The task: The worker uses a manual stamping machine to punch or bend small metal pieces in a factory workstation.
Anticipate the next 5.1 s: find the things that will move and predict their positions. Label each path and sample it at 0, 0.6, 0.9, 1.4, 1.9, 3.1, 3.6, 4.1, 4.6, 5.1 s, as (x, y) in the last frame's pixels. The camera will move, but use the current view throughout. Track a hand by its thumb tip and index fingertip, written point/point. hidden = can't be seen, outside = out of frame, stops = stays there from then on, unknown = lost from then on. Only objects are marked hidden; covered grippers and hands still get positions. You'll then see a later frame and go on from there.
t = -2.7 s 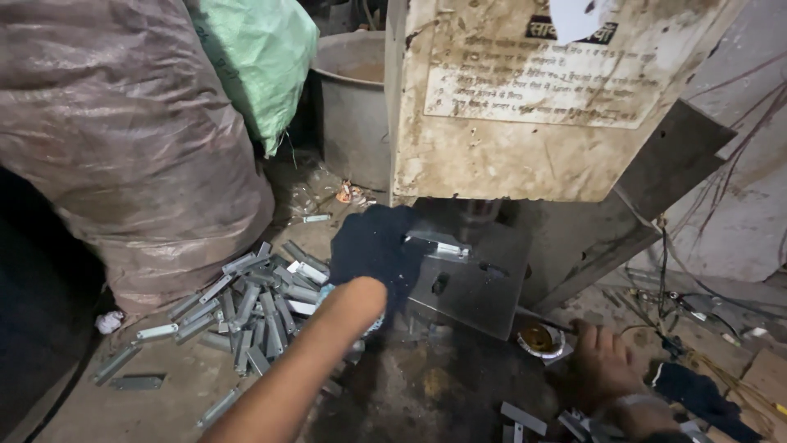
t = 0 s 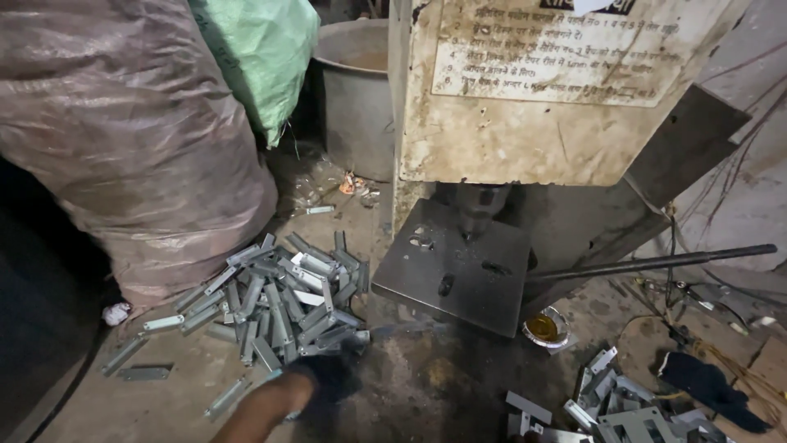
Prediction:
long dark metal lever rod: (652, 263) (652, 263) (652, 263) (633, 297) (608, 311) (650, 267) (650, 267) (642, 290) (587, 328) (585, 327)
small grey metal channel piece: hidden (515, 426) (438, 275) (447, 254) (444, 242) stops
left hand: (318, 371)/(320, 371) outside/(437, 429) (442, 289)/(432, 266) (445, 269)/(431, 230) (438, 253)/(432, 205) (440, 259)/(432, 220) (437, 256)/(444, 219) (445, 264)/(429, 231) (444, 248)/(425, 225) (440, 249)/(423, 225)
right hand: (527, 438)/(511, 431) (592, 409)/(550, 408) (626, 315)/(611, 314) (608, 309)/(625, 295) (569, 340)/(604, 304) (625, 295)/(652, 255) (623, 295)/(652, 253) (613, 317)/(641, 275) (552, 357)/(570, 318) (553, 359)/(566, 319)

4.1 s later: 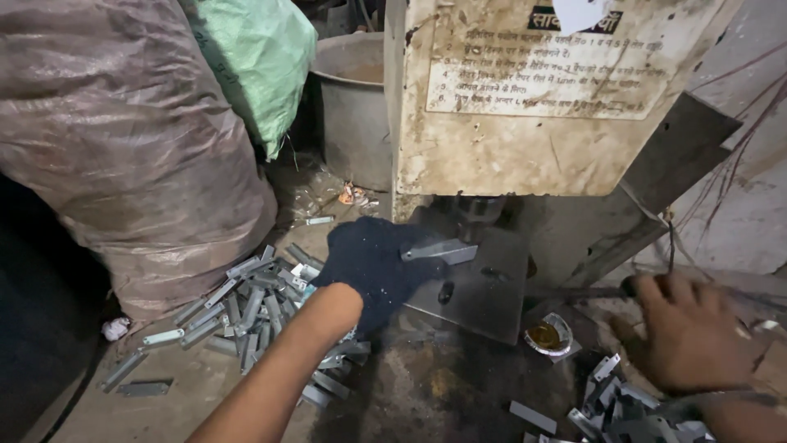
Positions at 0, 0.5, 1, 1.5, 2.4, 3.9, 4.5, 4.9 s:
long dark metal lever rod: (642, 293) (589, 332) (586, 332) (647, 272) (650, 271) (598, 319) (644, 280) (645, 272)
small grey metal channel piece: (441, 252) (441, 247) (440, 247) (439, 249) (433, 277) (442, 247) (437, 247) (436, 243)
left hand: (444, 271)/(428, 238) (443, 255)/(424, 232) (439, 256)/(422, 232) (438, 261)/(419, 227) (434, 256)/(419, 241) (434, 246)/(418, 230) (429, 250)/(415, 226) (426, 245)/(414, 231)
right hand: (614, 321)/(641, 279) (555, 363)/(571, 323) (555, 364)/(567, 324) (637, 294)/(649, 269) (631, 294)/(647, 261) (561, 352)/(597, 314) (614, 299)/(638, 266) (613, 292)/(637, 260)

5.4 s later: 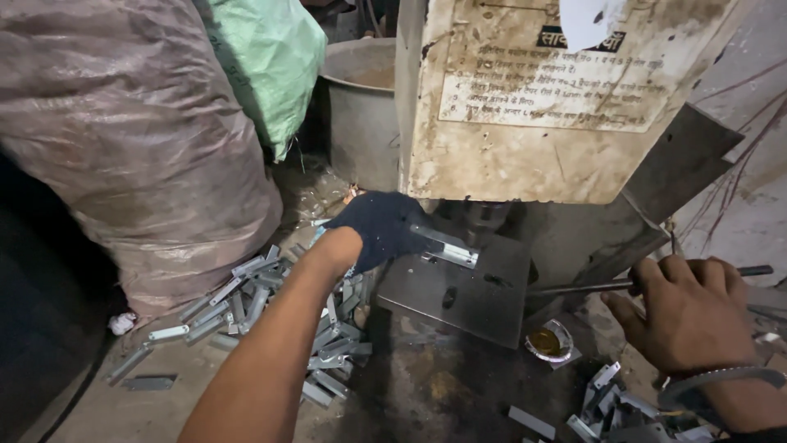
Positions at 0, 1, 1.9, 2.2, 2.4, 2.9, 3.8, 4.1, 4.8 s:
long dark metal lever rod: (649, 283) (646, 285) (647, 288) (624, 311) (619, 313) (598, 326) (645, 282) (637, 299) (586, 338)
small grey metal channel piece: (445, 246) (439, 262) (460, 266) (461, 261) (453, 253) (451, 248) (439, 254) (442, 255) (441, 247)
left hand: (430, 245)/(422, 227) (434, 273)/(416, 234) (444, 239)/(436, 234) (448, 239)/(439, 232) (445, 237)/(435, 230) (449, 243)/(432, 232) (440, 259)/(430, 239) (450, 265)/(433, 247) (437, 245)/(419, 211)
right hand: (615, 306)/(644, 266) (612, 308)/(647, 280) (614, 315)/(648, 281) (591, 347)/(616, 311) (586, 349)/(612, 315) (579, 354)/(594, 324) (610, 309)/(637, 264) (609, 322)/(640, 285) (554, 369)/(570, 333)

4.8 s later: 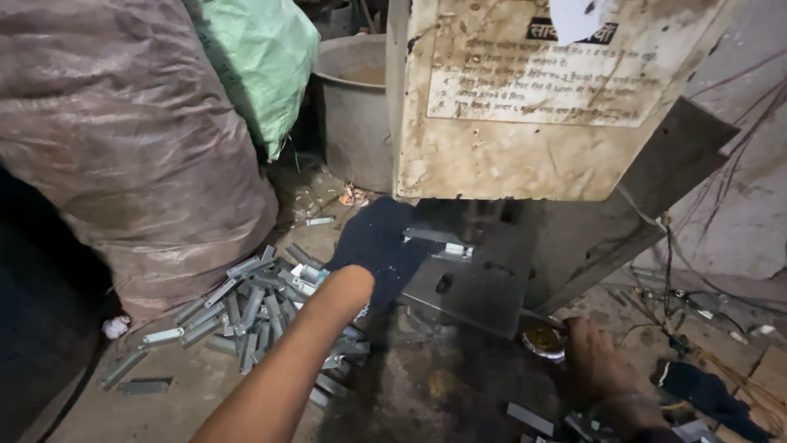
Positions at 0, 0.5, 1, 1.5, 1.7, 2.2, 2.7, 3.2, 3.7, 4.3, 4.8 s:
long dark metal lever rod: (585, 332) (583, 331) (588, 336) (645, 277) (645, 276) (647, 276) (639, 288) (613, 308) (594, 323) (644, 278) (644, 278)
small grey metal channel piece: (439, 242) (439, 240) (440, 244) (436, 253) (439, 259) (448, 269) (449, 258) (447, 247) (450, 248) (446, 252) (442, 249)
left hand: (434, 241)/(417, 207) (432, 245)/(411, 211) (427, 249)/(412, 216) (438, 261)/(431, 240) (438, 269)/(433, 246) (446, 283)/(436, 250) (448, 276)/(438, 248) (444, 257)/(429, 233) (447, 262)/(437, 240) (441, 266)/(440, 241) (429, 258)/(434, 226)
right hand: (553, 364)/(570, 327) (547, 362)/(564, 324) (558, 357)/(572, 329) (617, 302)/(646, 266) (615, 304)/(643, 267) (616, 307)/(647, 272) (612, 321)/(638, 280) (580, 351)/(608, 309) (567, 349)/(582, 318) (623, 302)/(643, 263) (620, 304)/(648, 265)

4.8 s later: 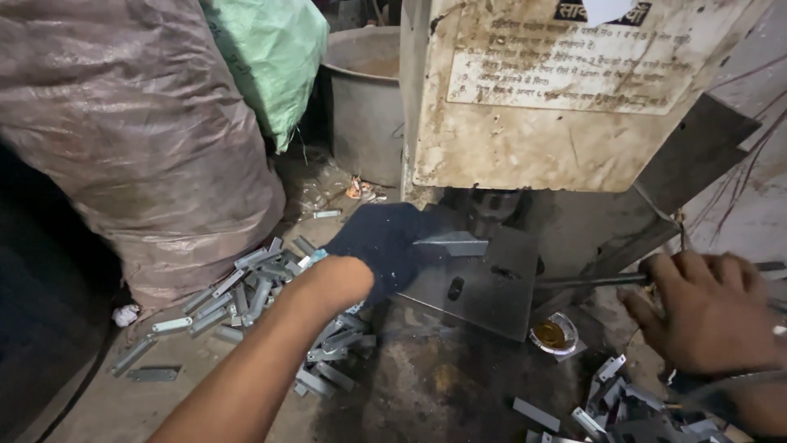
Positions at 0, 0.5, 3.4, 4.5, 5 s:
long dark metal lever rod: (658, 277) (593, 330) (661, 271) (661, 271) (659, 280)
small grey metal channel piece: (451, 245) (455, 244) (368, 311) stops
small grey metal channel piece: hidden hidden hidden (451, 255) (469, 272)
left hand: (438, 253)/(443, 221) (444, 253)/(446, 221) (396, 353)/(393, 324) (454, 283)/(439, 258) (455, 258)/(438, 238)
right hand: (630, 303)/(660, 264) (578, 360)/(597, 332) (750, 441)/(720, 434) (586, 371)/(576, 343) (626, 325)/(660, 265)

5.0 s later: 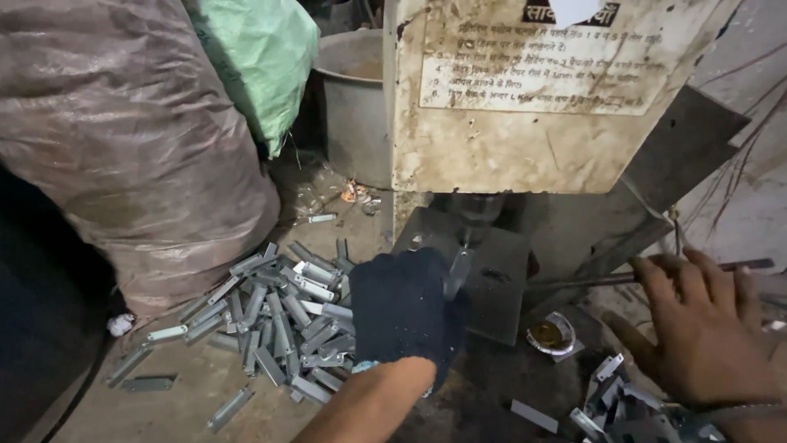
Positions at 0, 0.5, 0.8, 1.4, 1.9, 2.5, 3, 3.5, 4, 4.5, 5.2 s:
long dark metal lever rod: (649, 276) (625, 299) (620, 303) (614, 309) (590, 329) (647, 272) (645, 272) (646, 272) (632, 289) (619, 302) (602, 317)
small grey metal channel piece: (457, 272) (463, 258) (447, 256) (442, 244) (440, 241) (438, 243) (433, 250) (421, 258) (436, 254) (438, 247) (442, 248)
left hand: (443, 258)/(426, 238) (444, 262)/(424, 248) (442, 262)/(421, 251) (433, 246)/(416, 225) (425, 238)/(415, 217) (413, 240)/(407, 220) (420, 254)/(419, 226) (414, 270)/(417, 230) (429, 269)/(430, 236) (431, 256)/(426, 223) (438, 263)/(426, 228)
right hand: (618, 322)/(650, 260) (591, 347)/(621, 292) (583, 351)/(616, 292) (572, 353)/(604, 303) (547, 372)/(575, 313) (618, 302)/(641, 253) (613, 302)/(644, 260) (613, 304)/(644, 260) (599, 322)/(630, 274) (575, 341)/(606, 298) (574, 346)/(600, 315)

